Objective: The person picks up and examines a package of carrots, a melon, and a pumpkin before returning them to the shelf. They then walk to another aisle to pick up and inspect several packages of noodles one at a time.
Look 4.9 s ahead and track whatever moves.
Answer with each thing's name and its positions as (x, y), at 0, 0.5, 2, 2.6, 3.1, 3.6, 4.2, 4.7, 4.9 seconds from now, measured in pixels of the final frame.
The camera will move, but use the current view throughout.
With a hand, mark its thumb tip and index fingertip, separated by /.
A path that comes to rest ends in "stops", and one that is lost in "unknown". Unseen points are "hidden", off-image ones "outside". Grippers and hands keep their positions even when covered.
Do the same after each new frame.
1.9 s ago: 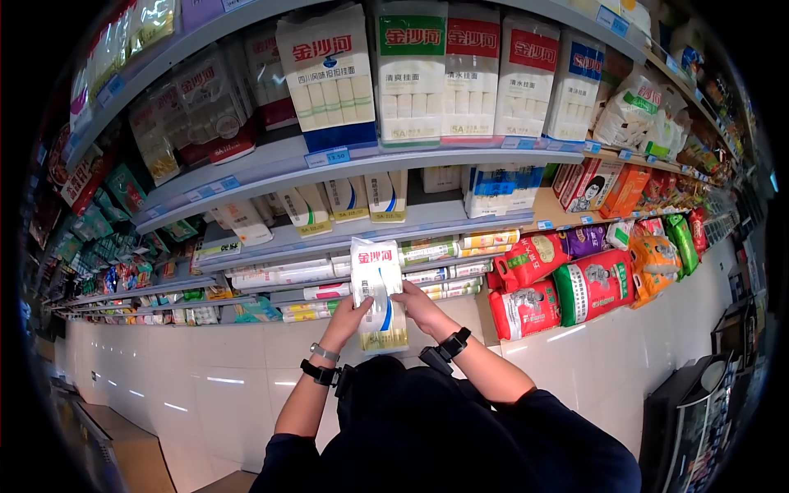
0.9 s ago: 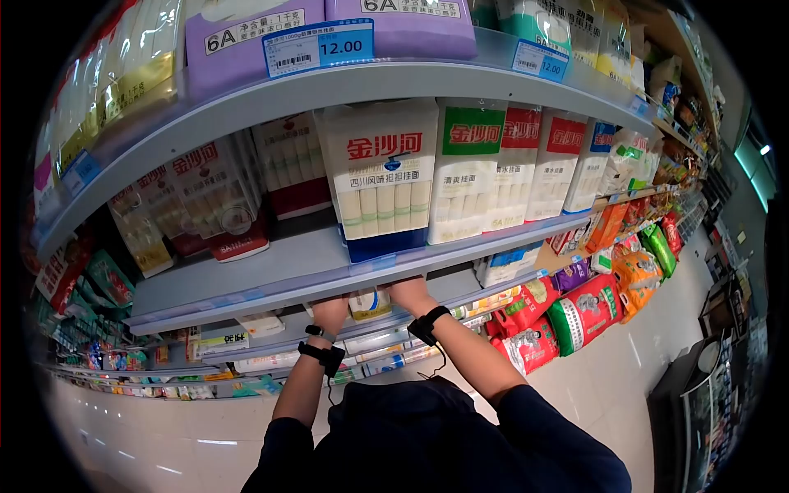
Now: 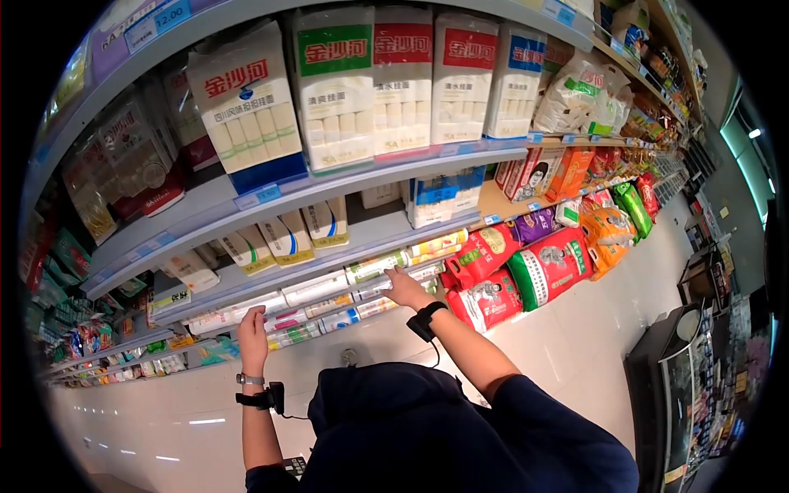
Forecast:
white noodle pack with blue label: (515, 84) (515, 84) (515, 84) (515, 84) (515, 84) (515, 84) (515, 88) (520, 94) (531, 97)
left hand: (259, 310)/(263, 306) (328, 394)/(329, 387) (399, 243)/(399, 233) (377, 242)/(375, 233) (379, 240)/(376, 235) (380, 239)/(380, 230) (380, 240)/(376, 222) (391, 232)/(390, 215) (409, 224)/(413, 203)
right hand: (381, 290)/(386, 269) (455, 313)/(459, 295) (433, 245)/(436, 215) (439, 251)/(439, 216) (445, 253)/(439, 217) (454, 236)/(446, 218) (526, 102)/(533, 89) (529, 117)/(532, 108) (529, 125)/(529, 100)

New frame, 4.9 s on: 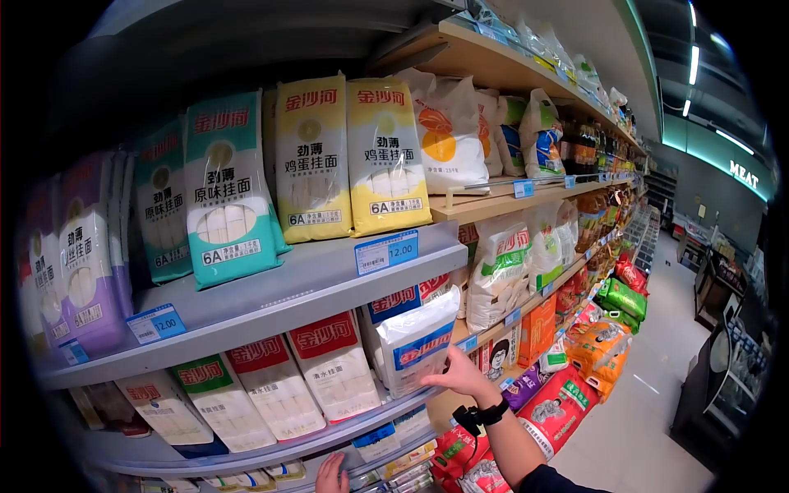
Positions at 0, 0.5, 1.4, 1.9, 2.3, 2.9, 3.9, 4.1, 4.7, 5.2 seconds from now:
white noodle pack with blue label: (417, 345) (477, 359) (502, 446) outside outside outside outside outside outside outside
left hand: (342, 474)/(341, 456) (383, 444)/(383, 427) (485, 478)/(485, 464) outside outside outside outside outside outside outside
right hand: (422, 378)/(422, 341) (450, 381)/(457, 353) (526, 456)/(508, 446) outside outside outside outside outside outside outside

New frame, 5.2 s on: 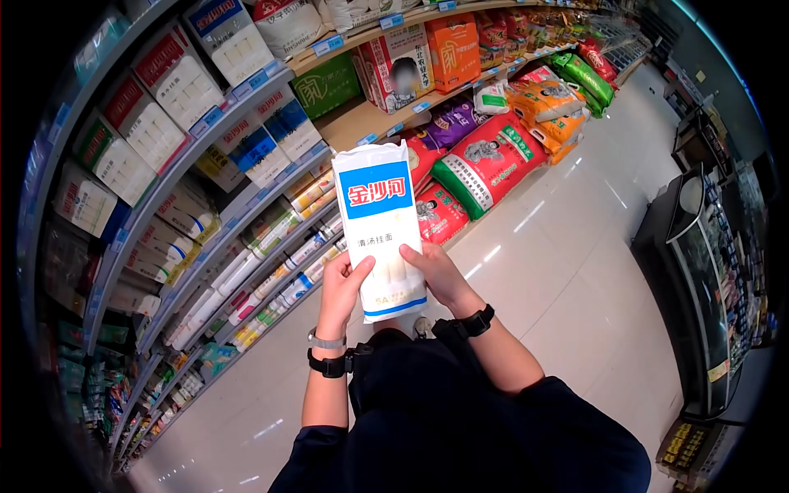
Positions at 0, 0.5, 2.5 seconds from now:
white noodle pack with blue label: (381, 233) (393, 232) (423, 200)
left hand: (370, 255)/(376, 250) (388, 254)/(388, 244) outside
right hand: (401, 244)/(388, 248) (405, 252)/(396, 241) (432, 218)/(425, 211)

